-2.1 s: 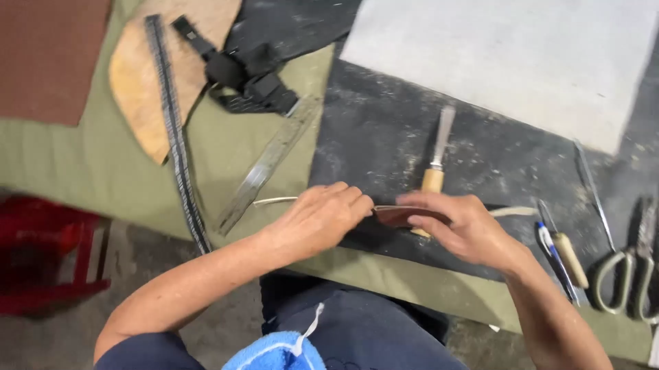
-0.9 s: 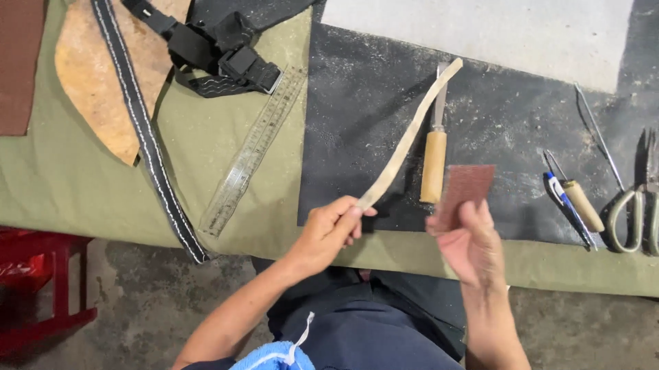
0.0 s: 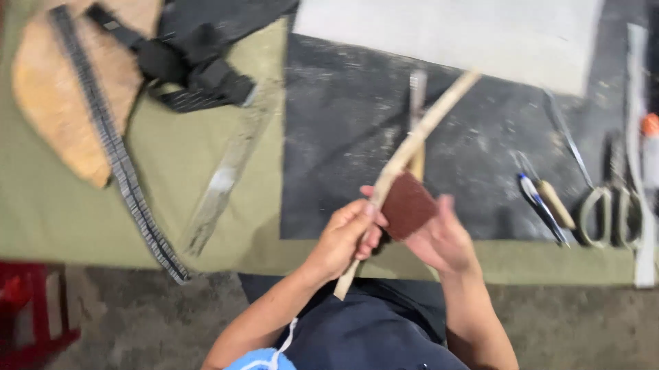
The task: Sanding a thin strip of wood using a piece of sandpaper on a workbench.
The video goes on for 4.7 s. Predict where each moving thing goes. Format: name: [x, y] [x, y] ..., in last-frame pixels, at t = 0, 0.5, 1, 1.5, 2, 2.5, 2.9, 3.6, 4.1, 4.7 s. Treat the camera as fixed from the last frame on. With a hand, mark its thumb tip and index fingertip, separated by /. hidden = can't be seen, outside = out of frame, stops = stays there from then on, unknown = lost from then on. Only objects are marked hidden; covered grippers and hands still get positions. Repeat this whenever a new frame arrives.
thin pale wood strip: [384, 185] [420, 173] [443, 161] [460, 152] [416, 204] [412, 203] [405, 189] [399, 192] [435, 157] [404, 189]
reddish-brown sandpaper piece: [407, 206] [415, 216] [418, 199] [436, 191] [459, 174] [452, 171] [432, 186] [417, 187] [415, 192] [428, 179]
left hand: [370, 206]/[383, 220] [387, 217]/[392, 233] [391, 210]/[398, 226] [397, 212]/[405, 228] [396, 217]/[404, 233] [397, 215]/[405, 231] [392, 197]/[398, 213] stops
right hand: [452, 190]/[381, 175] [420, 212]/[407, 195] [407, 194]/[406, 191] [429, 177]/[429, 179] [450, 161]/[449, 160] [439, 160]/[443, 161] [428, 174]/[443, 174] [417, 173]/[431, 179] [413, 179]/[429, 188] [423, 163]/[438, 170]

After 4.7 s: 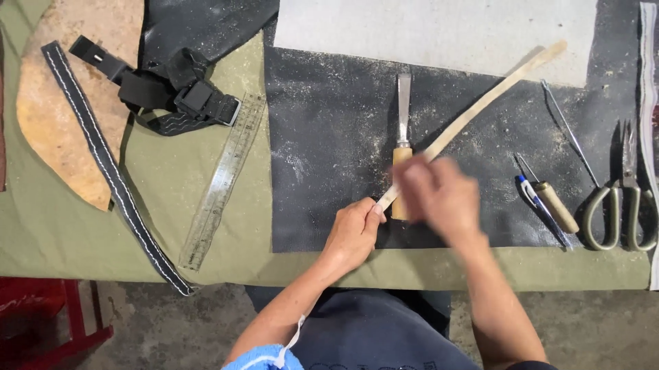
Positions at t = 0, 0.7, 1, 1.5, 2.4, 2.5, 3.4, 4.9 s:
thin pale wood strip: [389, 197] [394, 191] [427, 165] [381, 201] [383, 201] [394, 192] [387, 197] [389, 197]
reddish-brown sandpaper piece: [415, 185] [421, 176] [404, 196] [400, 192] [401, 184] [435, 158] [407, 181] [414, 203]
left hand: [374, 209]/[381, 222] [363, 214]/[369, 228] [379, 204]/[379, 214] [372, 207]/[375, 217] [372, 211]/[378, 221] [367, 215]/[376, 224] [374, 208]/[378, 211] [382, 205]/[384, 198]
right hand: [408, 170]/[426, 174] [419, 160]/[432, 166] [402, 185]/[423, 191] [401, 176]/[415, 178] [397, 174]/[415, 178] [439, 142]/[451, 152] [398, 165]/[423, 173] [406, 184]/[422, 194]

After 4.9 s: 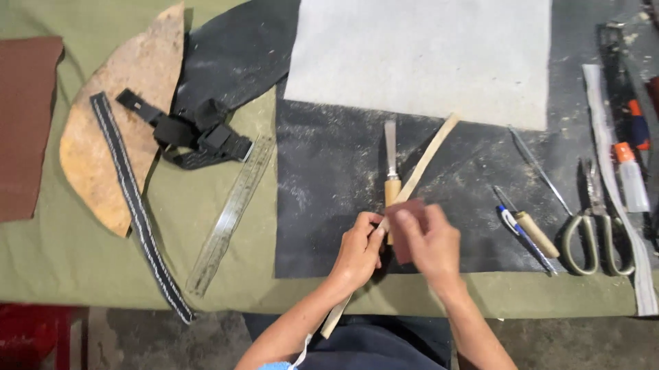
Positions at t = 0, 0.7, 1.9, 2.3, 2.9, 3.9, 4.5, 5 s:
thin pale wood strip: [384, 224] [384, 223] [378, 206] [401, 231] [407, 232] [414, 235] [410, 229] [407, 224]
reddish-brown sandpaper piece: [407, 229] [404, 211] [397, 242] [370, 222] [359, 188] [396, 218] [358, 172] [361, 166]
left hand: [378, 231]/[380, 226] [376, 231]/[375, 226] [390, 239]/[374, 224] [366, 214]/[359, 198] [358, 180]/[343, 167] [404, 218]/[384, 186] [359, 170]/[342, 148] [368, 165]/[351, 140]
right hand: [399, 211]/[414, 221] [393, 196]/[416, 205] [394, 264]/[396, 238] [421, 264]/[418, 268] [426, 258]/[425, 271] [421, 247]/[414, 255] [420, 246]/[419, 255] [415, 231]/[409, 240]

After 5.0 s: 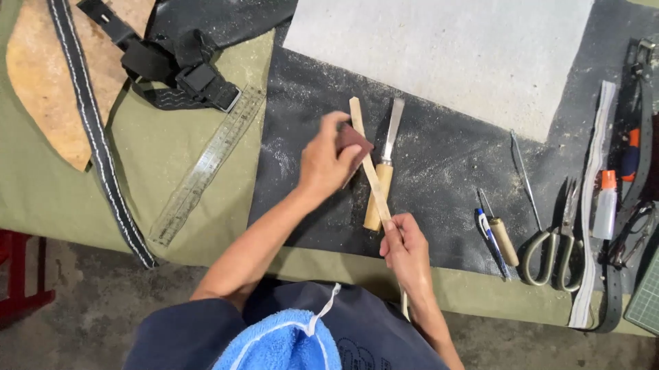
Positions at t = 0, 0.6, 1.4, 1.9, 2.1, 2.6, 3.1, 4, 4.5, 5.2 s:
thin pale wood strip: [385, 214] [390, 217] [388, 220] [387, 217] [390, 212] [389, 210] [390, 213] [391, 239] [390, 213] [390, 222]
reddish-brown sandpaper piece: [352, 147] [377, 201] [382, 186] [360, 153] [376, 195] [378, 173] [368, 158] [382, 200] [376, 164] [382, 194]
left hand: [359, 147]/[347, 117] [384, 206]/[379, 169] [390, 191]/[376, 153] [366, 156]/[357, 120] [384, 202]/[377, 158] [387, 174]/[379, 143] [374, 160]/[361, 127] [386, 203]/[380, 171] [385, 163]/[377, 132] [388, 201]/[382, 165]

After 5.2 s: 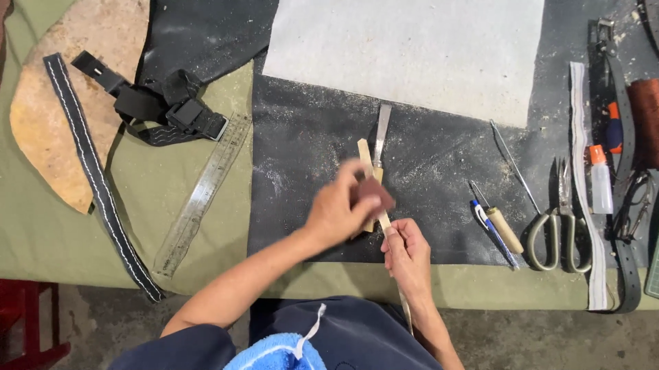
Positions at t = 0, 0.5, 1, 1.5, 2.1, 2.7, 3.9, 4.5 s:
thin pale wood strip: [386, 224] [386, 222] [382, 223] [383, 222] [388, 234] [373, 209] [364, 201] [377, 203]
reddish-brown sandpaper piece: [373, 197] [372, 196] [364, 193] [351, 151] [352, 160] [297, 214] [314, 230] [341, 138]
left hand: [380, 203]/[369, 169] [378, 198]/[370, 168] [370, 197]/[363, 170] [352, 149]/[345, 127] [358, 157]/[345, 132] [296, 201]/[284, 183] [312, 222]/[299, 199] [344, 132]/[326, 109]
right hand: [391, 230]/[383, 234] [385, 215]/[379, 219] [386, 227]/[379, 232] [385, 224]/[386, 235] [392, 236]/[387, 240] [354, 219]/[378, 211] [369, 203]/[364, 212] [380, 207]/[381, 223]

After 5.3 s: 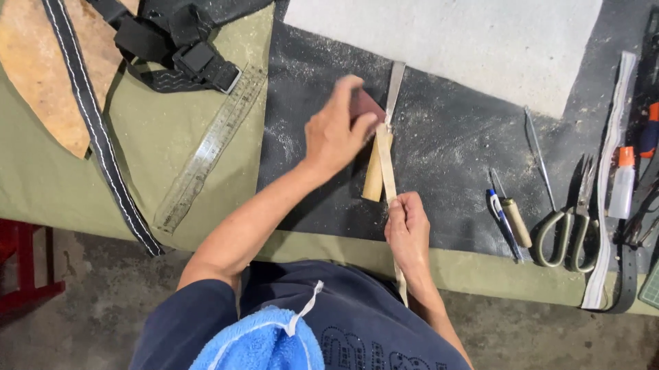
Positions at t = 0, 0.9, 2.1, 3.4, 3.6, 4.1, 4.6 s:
thin pale wood strip: [391, 197] [389, 191] [388, 192] [390, 200] [385, 182] [388, 186] [386, 181]
reddish-brown sandpaper piece: [366, 111] [355, 105] [376, 150] [378, 174] [370, 128] [379, 164] [357, 121]
left hand: [373, 117]/[359, 82] [362, 105]/[347, 71] [379, 153]/[372, 116] [385, 171]/[368, 137] [379, 128]/[363, 96] [386, 160]/[373, 131] [363, 122]/[350, 93]
right hand: [398, 202]/[388, 209] [392, 198]/[386, 203] [391, 194]/[385, 200] [388, 189]/[382, 194] stops

